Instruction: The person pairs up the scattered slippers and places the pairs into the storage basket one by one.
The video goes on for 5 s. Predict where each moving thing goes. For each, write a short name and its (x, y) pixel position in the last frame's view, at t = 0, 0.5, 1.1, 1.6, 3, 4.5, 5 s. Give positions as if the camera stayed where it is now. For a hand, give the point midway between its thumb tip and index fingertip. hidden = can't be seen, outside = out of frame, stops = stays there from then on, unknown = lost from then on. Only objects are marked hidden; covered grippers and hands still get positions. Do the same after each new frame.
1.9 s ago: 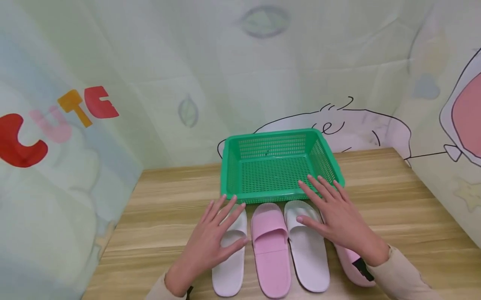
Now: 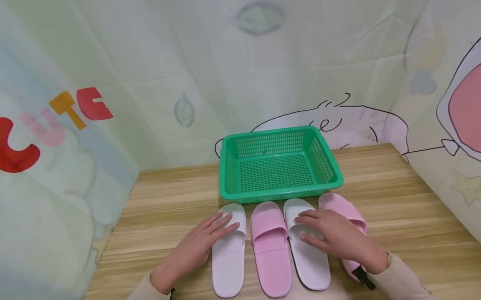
white slipper: (229, 250) (229, 250) (231, 248) (226, 241) (214, 237) (236, 232) (236, 232)
left hand: (215, 228) (219, 230) (215, 229) (207, 229) (199, 230) (222, 231) (222, 230)
right hand: (288, 228) (288, 228) (288, 227) (288, 228) (289, 228) (299, 222) (298, 222)

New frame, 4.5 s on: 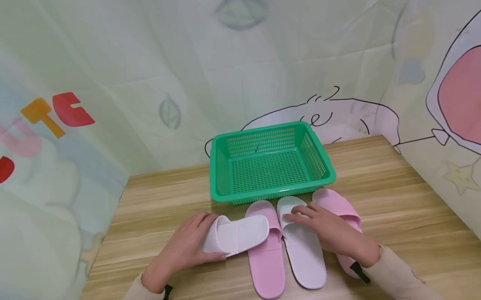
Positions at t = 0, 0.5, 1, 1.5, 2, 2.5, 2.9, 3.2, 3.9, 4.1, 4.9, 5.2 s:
white slipper: (228, 236) (228, 236) (228, 236) (228, 236) (228, 235) (229, 235) (229, 235) (230, 231) (233, 226) (235, 227) stops
white slipper: (303, 242) (303, 242) (303, 243) (303, 242) (300, 242) (291, 237) (289, 231) (292, 227) (298, 229) (297, 228) (294, 223) (292, 223)
left hand: (215, 234) (215, 234) (215, 233) (216, 234) (216, 233) (216, 232) (217, 231) (218, 229) (219, 223) (223, 224) (228, 222) (229, 222)

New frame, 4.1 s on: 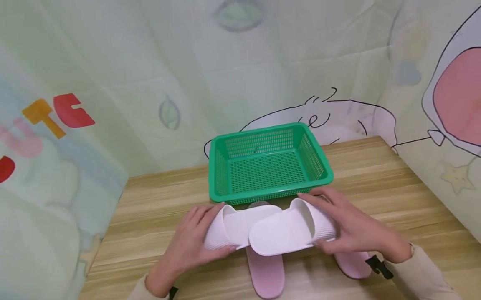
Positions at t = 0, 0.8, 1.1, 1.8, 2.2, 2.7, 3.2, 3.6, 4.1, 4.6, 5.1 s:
white slipper: (233, 227) (233, 229) (232, 228) (234, 229) (236, 230) (237, 232) (240, 233) (243, 233) (247, 235) stops
white slipper: (295, 227) (292, 222) (289, 222) (290, 221) (288, 221) (284, 224) (283, 224) stops
left hand: (221, 224) (226, 222) (227, 222) (234, 223) (237, 224) (240, 227) (243, 228) (247, 229) (249, 230) (250, 230) (253, 231)
right hand: (297, 218) (294, 213) (291, 214) (291, 213) (288, 214) (281, 217) (278, 219) (274, 221) (270, 228) (266, 230) (263, 234)

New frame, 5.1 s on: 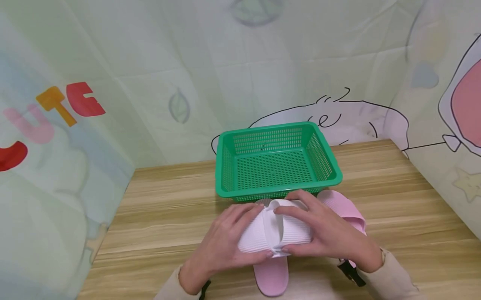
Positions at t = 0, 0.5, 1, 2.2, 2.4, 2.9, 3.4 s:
white slipper: (257, 232) (258, 231) (257, 228) (274, 221) (276, 218) (285, 202) (291, 187)
white slipper: (289, 226) (289, 226) (289, 223) (307, 219) (308, 216) (317, 200) (324, 187)
left hand: (259, 228) (261, 227) (259, 223) (233, 203) stops
right hand: (270, 231) (271, 230) (274, 227) (294, 220) (298, 218) (307, 205) (314, 191)

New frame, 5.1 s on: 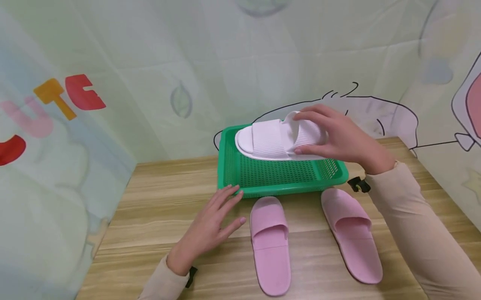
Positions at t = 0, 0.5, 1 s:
white slipper: (268, 138) (266, 131) (262, 130)
white slipper: (297, 136) (293, 127) (286, 127)
right hand: (287, 137) (282, 128) (274, 126)

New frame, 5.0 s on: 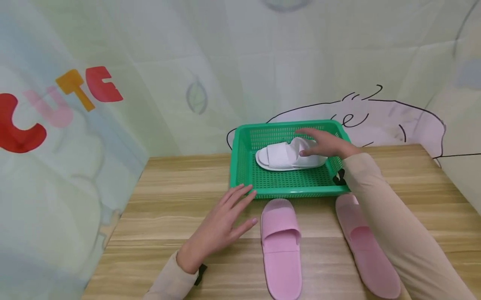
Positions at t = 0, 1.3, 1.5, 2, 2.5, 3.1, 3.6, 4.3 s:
left hand: (247, 205) (248, 203) (248, 203) (248, 204) (248, 204) (258, 217) (266, 227) (268, 226)
right hand: (288, 143) (318, 173) (325, 186) (331, 201) (328, 205) stops

